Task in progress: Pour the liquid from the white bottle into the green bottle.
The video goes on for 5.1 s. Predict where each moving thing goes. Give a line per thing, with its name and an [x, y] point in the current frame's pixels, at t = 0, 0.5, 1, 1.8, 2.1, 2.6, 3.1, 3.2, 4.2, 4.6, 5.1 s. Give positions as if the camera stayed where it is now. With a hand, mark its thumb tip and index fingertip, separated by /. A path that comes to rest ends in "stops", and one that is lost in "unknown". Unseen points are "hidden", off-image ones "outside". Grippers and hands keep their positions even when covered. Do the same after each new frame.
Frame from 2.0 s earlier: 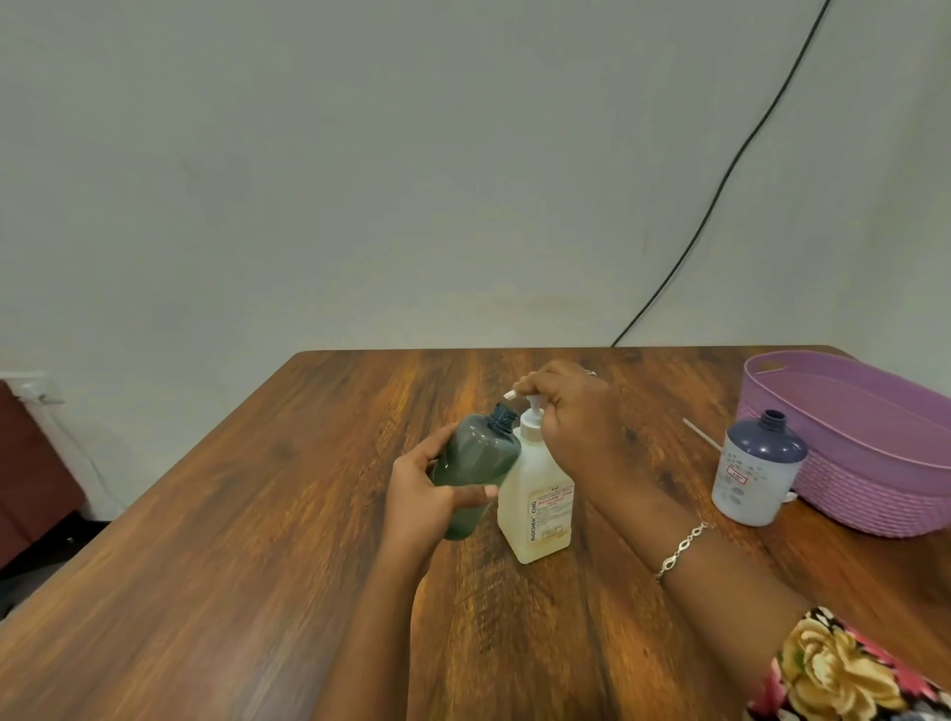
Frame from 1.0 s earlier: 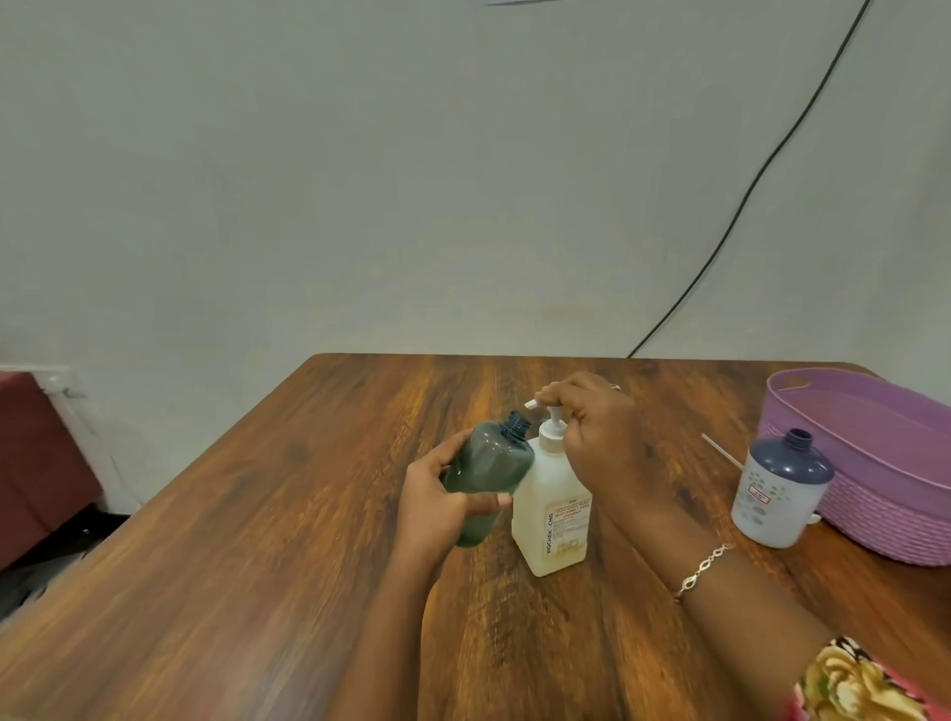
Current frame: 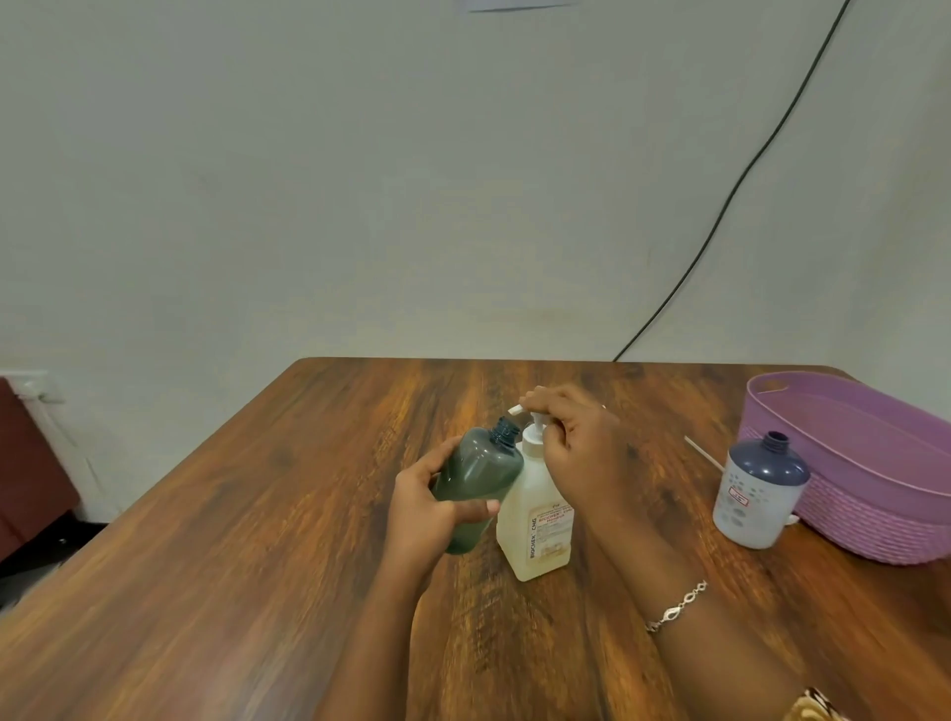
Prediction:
right hand: [554, 414]/[521, 397] [537, 397]/[538, 394] [529, 407]/[540, 397] [526, 408]/[535, 401] [528, 410]/[536, 404] stops

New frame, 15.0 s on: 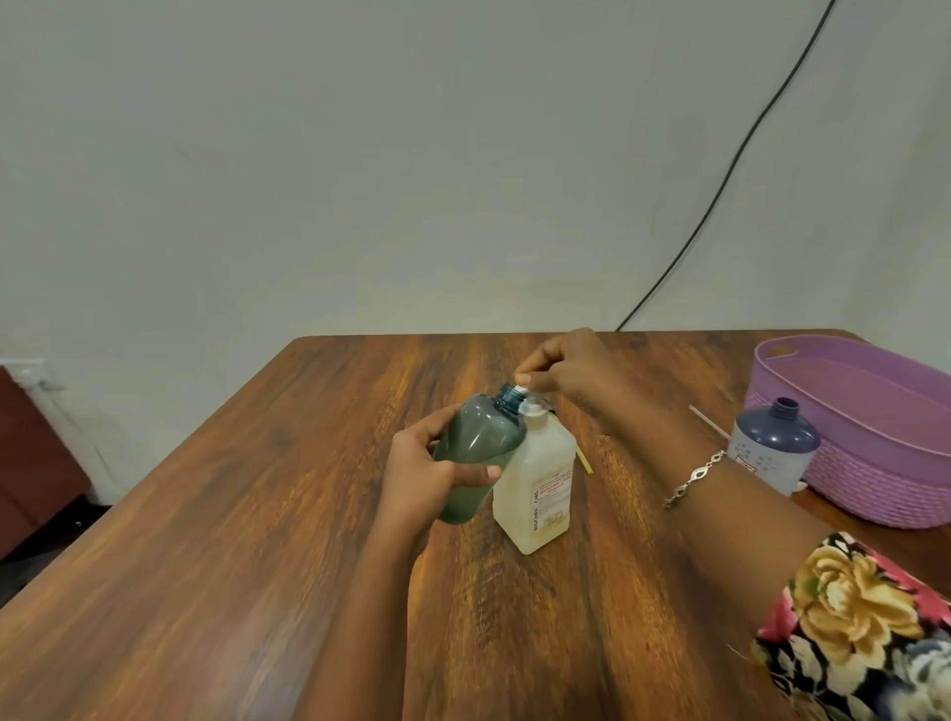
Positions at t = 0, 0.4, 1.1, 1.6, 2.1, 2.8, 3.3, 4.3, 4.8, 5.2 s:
right hand: [517, 384]/[514, 381] [519, 382]/[514, 379] [523, 374]/[516, 370] [524, 380]/[518, 372] [522, 376]/[519, 371] [519, 375]/[515, 371] [522, 375]/[517, 373] [528, 361]/[522, 363] [545, 381]/[529, 372] [541, 390]/[518, 385]

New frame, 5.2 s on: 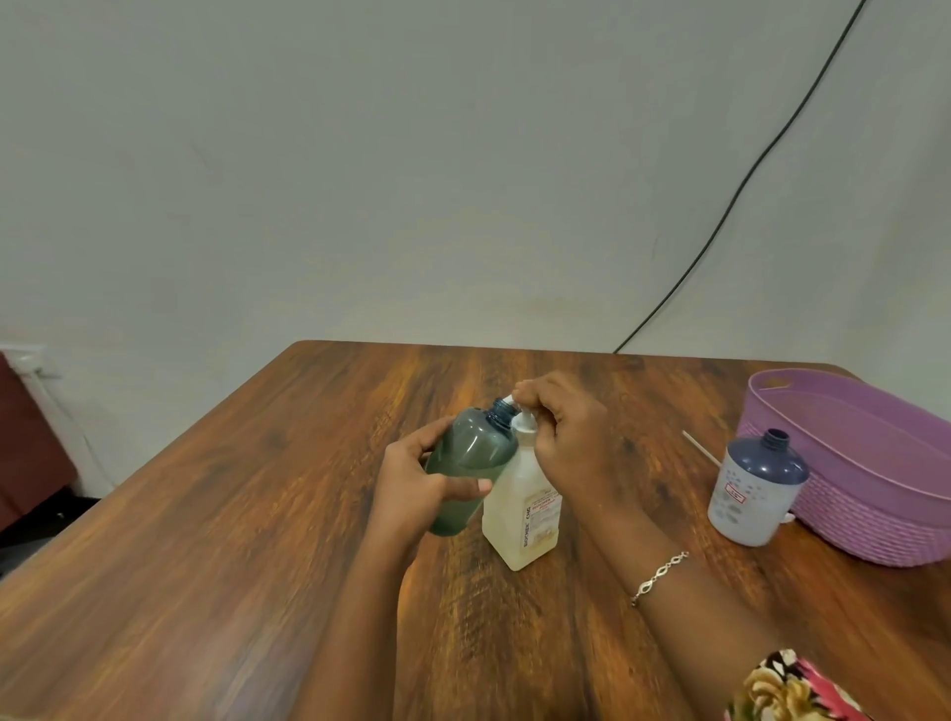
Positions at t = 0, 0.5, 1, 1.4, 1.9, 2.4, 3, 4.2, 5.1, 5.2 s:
right hand: [537, 406]/[514, 400] [528, 394]/[518, 392] [528, 402]/[517, 395] [526, 393]/[519, 387] [529, 390]/[521, 385] [524, 389]/[520, 385] [522, 401]/[525, 393] [521, 387]/[522, 380] stops

